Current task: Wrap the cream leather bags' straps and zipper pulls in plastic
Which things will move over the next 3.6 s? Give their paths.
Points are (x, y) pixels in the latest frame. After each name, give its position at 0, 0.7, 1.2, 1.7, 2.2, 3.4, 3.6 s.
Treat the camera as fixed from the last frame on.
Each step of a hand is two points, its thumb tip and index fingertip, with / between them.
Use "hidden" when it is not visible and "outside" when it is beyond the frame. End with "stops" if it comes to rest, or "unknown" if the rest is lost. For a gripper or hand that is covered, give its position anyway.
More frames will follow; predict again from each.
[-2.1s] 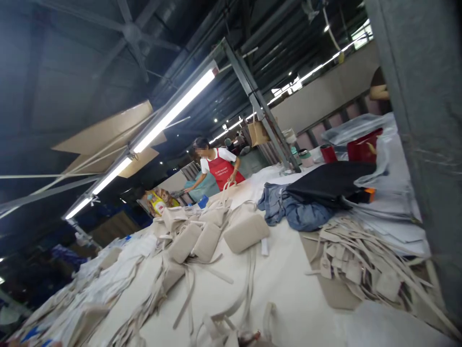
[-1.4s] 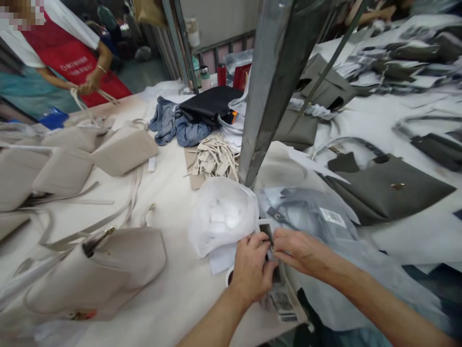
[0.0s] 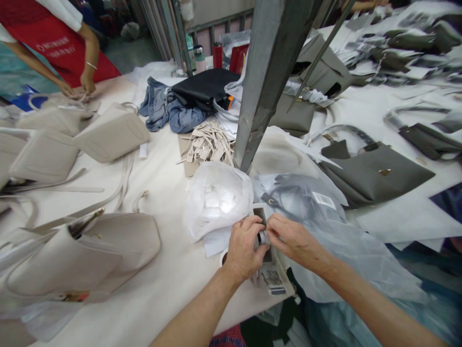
strip of clear tape: hidden hidden (272, 252) (274, 259) (281, 287) (278, 306) (295, 326)
left hand: (265, 245)/(269, 231) (264, 252)/(269, 227) (260, 251)/(268, 229) (252, 256)/(266, 230) (250, 255)/(266, 232) (283, 318)/(279, 327) outside/(266, 342)
right hand: (271, 230)/(273, 238) (276, 245)/(278, 255) (276, 255)/(278, 264) (287, 275)/(282, 283) (296, 313)/(288, 317) (284, 317)/(278, 319) (302, 338)/(293, 332)

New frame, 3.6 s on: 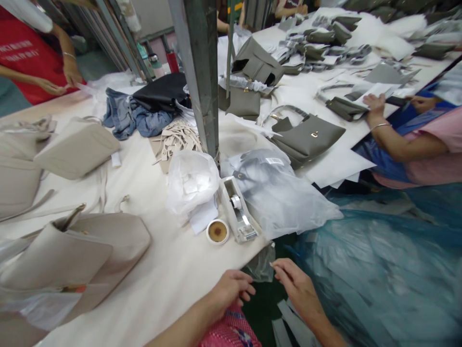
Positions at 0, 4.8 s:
cream leather handbag with gold zipper pulls: (76, 260) (47, 299)
left hand: (252, 287)/(253, 283) (35, 344)/(41, 325)
right hand: (277, 268)/(271, 268) outside

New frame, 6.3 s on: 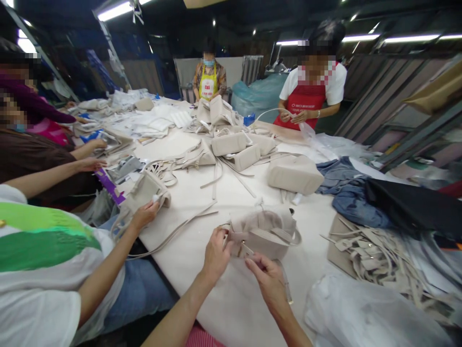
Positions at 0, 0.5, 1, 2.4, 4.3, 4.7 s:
small clear plastic wrap: (248, 253) (248, 264) (245, 257) stops
left hand: (229, 243)/(231, 236) (249, 249)/(246, 252) (245, 256)/(241, 251) (247, 252)/(244, 255) (246, 256)/(245, 256) unknown
right hand: (247, 260)/(247, 262) (256, 263)/(254, 264) (249, 259)/(252, 258) unknown

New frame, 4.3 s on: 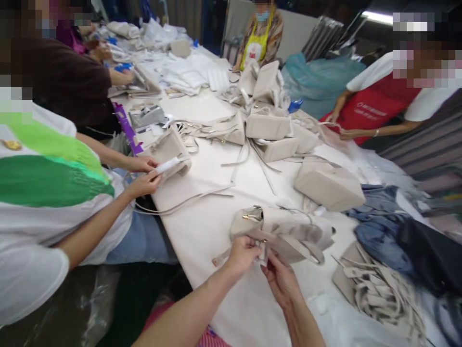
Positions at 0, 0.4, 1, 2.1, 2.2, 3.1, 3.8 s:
cream leather handbag with gold zipper pulls: (282, 239) (284, 235) (286, 233) (290, 232) (290, 233) (288, 234) (289, 237)
right hand: (267, 250)/(266, 247) (267, 251)/(263, 248) (265, 248)/(259, 250) (266, 254)/(263, 255) (265, 257)/(262, 259) (266, 267)/(262, 260) (266, 254)/(256, 262)

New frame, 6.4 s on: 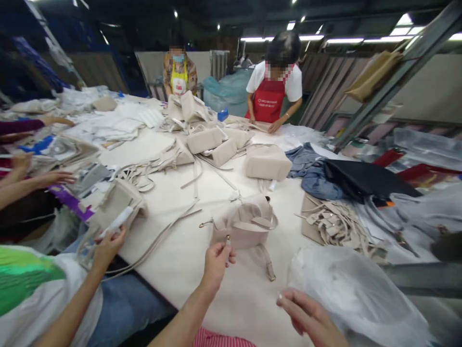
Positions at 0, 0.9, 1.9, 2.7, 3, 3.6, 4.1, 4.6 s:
small clear plastic wrap: (227, 251) (227, 248) (230, 253) (230, 252) (229, 253) (233, 261) (236, 259) (232, 254)
left hand: (234, 245)/(234, 252) (226, 253)/(226, 241) (234, 253)/(226, 256) (235, 255)/(228, 256) (232, 251)/(228, 254) (227, 250)/(229, 249) (226, 246)/(227, 251) (226, 250)/(228, 255)
right hand: (273, 288)/(277, 304) (229, 245)/(234, 254) unknown

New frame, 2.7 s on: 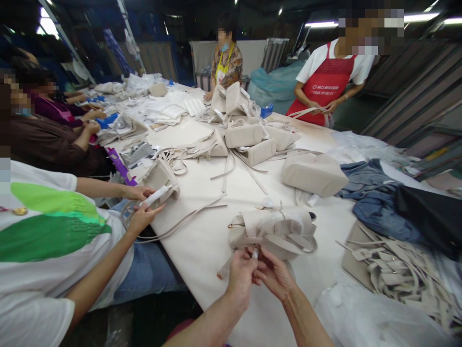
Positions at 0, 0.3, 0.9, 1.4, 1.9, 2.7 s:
small clear plastic wrap: (254, 255) (253, 256) (256, 266) (260, 264) (255, 258) (255, 261)
left hand: (259, 259)/(249, 257) (257, 255)/(250, 256) (251, 251)/(252, 252) (251, 248)/(250, 252) (250, 252)/(251, 258) (254, 258)/(253, 259)

